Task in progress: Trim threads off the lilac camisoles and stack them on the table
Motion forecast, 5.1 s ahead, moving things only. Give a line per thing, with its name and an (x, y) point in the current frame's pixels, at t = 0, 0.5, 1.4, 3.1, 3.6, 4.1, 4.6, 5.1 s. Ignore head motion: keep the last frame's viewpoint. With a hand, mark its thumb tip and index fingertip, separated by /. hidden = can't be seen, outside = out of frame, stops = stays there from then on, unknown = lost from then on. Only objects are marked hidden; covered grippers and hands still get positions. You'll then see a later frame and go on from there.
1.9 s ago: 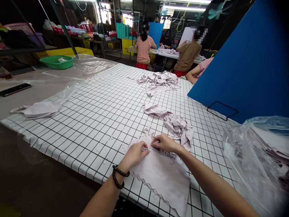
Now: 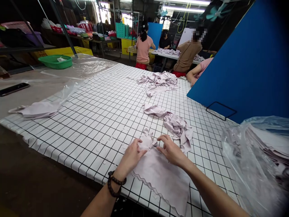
lilac camisole: (159, 172) (160, 171) (167, 172) (62, 98) (56, 102) (51, 107) stops
lilac camisole: (174, 124) (174, 124) (174, 124) (174, 124) (174, 124) (177, 124) (173, 122) (176, 131)
left hand: (145, 149)/(142, 143) (133, 154)/(127, 153) (139, 157)/(129, 152) (60, 79)/(56, 71) unknown
right hand: (160, 147)/(158, 144) (187, 208)/(184, 211) (191, 185)/(186, 184) unknown

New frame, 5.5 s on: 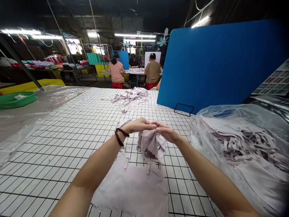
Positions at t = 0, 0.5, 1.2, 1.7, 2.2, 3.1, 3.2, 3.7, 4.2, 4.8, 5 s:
lilac camisole: (152, 143) (153, 135) (156, 139) (161, 138) (160, 137) (145, 127) (144, 126) (144, 137) (134, 146) (141, 142) (137, 149)
left hand: (155, 128)/(148, 132) (142, 129)/(141, 131) (144, 125)/(143, 131) (137, 126)/(133, 124) (154, 134)/(150, 121) (144, 107)/(147, 105) (139, 105)/(142, 104) (112, 119)/(114, 118) (115, 122)/(122, 125) (114, 124)/(118, 128) (116, 125)/(120, 129)
right hand: (157, 129)/(151, 125) (162, 121)/(165, 124) (167, 116)/(165, 117) (167, 116)/(165, 118) (165, 116)/(163, 119) (147, 151)/(148, 145) (151, 146)/(151, 145) (165, 139)/(168, 143) (147, 167)/(147, 170) (153, 154)/(156, 156) (152, 180)/(152, 185)

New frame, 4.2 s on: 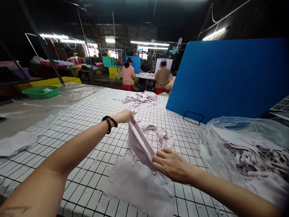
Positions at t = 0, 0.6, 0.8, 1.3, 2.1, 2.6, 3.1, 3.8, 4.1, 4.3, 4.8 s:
lilac camisole: (140, 146) (147, 143) (143, 149) (146, 148) (147, 150) (148, 152) (148, 140) (153, 122) (158, 102) (158, 122) (144, 174)
left hand: (128, 120)/(134, 124) (127, 122)/(130, 126) (128, 123)/(132, 127) (130, 124)/(137, 127) (125, 133)/(127, 136) (126, 147)/(120, 146) (126, 127)/(124, 127) (128, 108)/(134, 102) (137, 93)/(138, 92) (135, 110)/(135, 110) (113, 173)/(118, 172)
right hand: (157, 164)/(156, 167) (163, 154)/(166, 155) (162, 177)/(161, 181) (168, 153)/(173, 156) (170, 154)/(172, 156) (169, 149)/(173, 150) (175, 139)/(177, 141) (177, 123)/(182, 122) (181, 97)/(186, 96) (179, 124)/(183, 123) (177, 206)/(170, 198)

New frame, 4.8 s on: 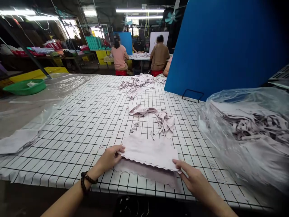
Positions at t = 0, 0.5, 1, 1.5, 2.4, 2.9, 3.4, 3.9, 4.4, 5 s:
lilac camisole: (148, 151) (146, 160) (147, 161) (148, 160) (145, 160) (145, 158) (146, 155) (151, 158) (150, 158) (148, 161)
left hand: (119, 154)/(124, 153) (115, 165)/(122, 161) (117, 171)/(120, 164) (115, 166)/(119, 164) (165, 162)/(168, 155) (166, 155)/(169, 150) (169, 150)/(168, 144) (164, 140)/(165, 145) (169, 145)/(168, 150) (159, 152)/(156, 150)
right hand: (180, 171)/(173, 166) (177, 183)/(170, 179) (176, 183)/(171, 180) (177, 183)/(172, 180) (168, 135)/(167, 137) (162, 123)/(165, 127) (167, 116)/(164, 116) (168, 137)/(161, 137) (169, 143)/(164, 145) (161, 146)/(161, 148)

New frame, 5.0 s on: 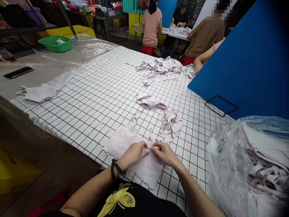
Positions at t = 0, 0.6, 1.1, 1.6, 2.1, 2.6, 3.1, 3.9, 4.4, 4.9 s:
lilac camisole: (135, 156) (133, 154) (133, 155) (133, 156) (124, 159) (133, 155) (127, 150) (118, 145) (119, 147) (116, 148)
left hand: (149, 152)/(147, 148) (149, 151)/(147, 151) (148, 151)/(147, 151) (149, 153)/(146, 146) (145, 143)/(146, 140) (134, 134)/(135, 130) (133, 134)/(134, 130) (131, 141)/(131, 135) (130, 140)/(128, 137) (130, 140)/(127, 138)
right hand: (153, 148)/(152, 149) (150, 149)/(148, 151) (151, 150)/(150, 151) (165, 133)/(161, 133) (140, 121)/(143, 123) (136, 111)/(137, 112) (147, 100)/(147, 99) (132, 134)/(132, 137) (130, 135)/(131, 138) (130, 136)/(131, 140)

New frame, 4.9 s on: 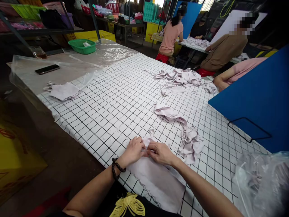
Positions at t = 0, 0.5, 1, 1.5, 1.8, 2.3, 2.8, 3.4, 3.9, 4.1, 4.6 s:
lilac camisole: (156, 177) (157, 176) (164, 186) (169, 184) (176, 191) (193, 192) stops
lilac camisole: (191, 144) (191, 144) (191, 144) (191, 144) (191, 144) (194, 145) (218, 147) (201, 130) (193, 143) (203, 139) (220, 148)
left hand: (148, 154)/(145, 151) (149, 155)/(146, 151) (148, 156)/(147, 153) (137, 153)/(131, 143) (137, 152)/(130, 151) (160, 140)/(155, 134) (208, 140)/(211, 129) (200, 113)/(195, 117) (209, 125)/(196, 130) (189, 141)/(183, 142) (178, 132)/(170, 132)
right hand: (150, 151)/(150, 155) (154, 150)/(155, 151) (161, 129)/(161, 130) (186, 202)/(192, 206) (179, 192)/(179, 189) (205, 141)/(203, 142) (231, 128)/(223, 129) (214, 117)/(203, 113) (202, 124)/(201, 127) (238, 124)/(227, 128) (284, 142)/(273, 140)

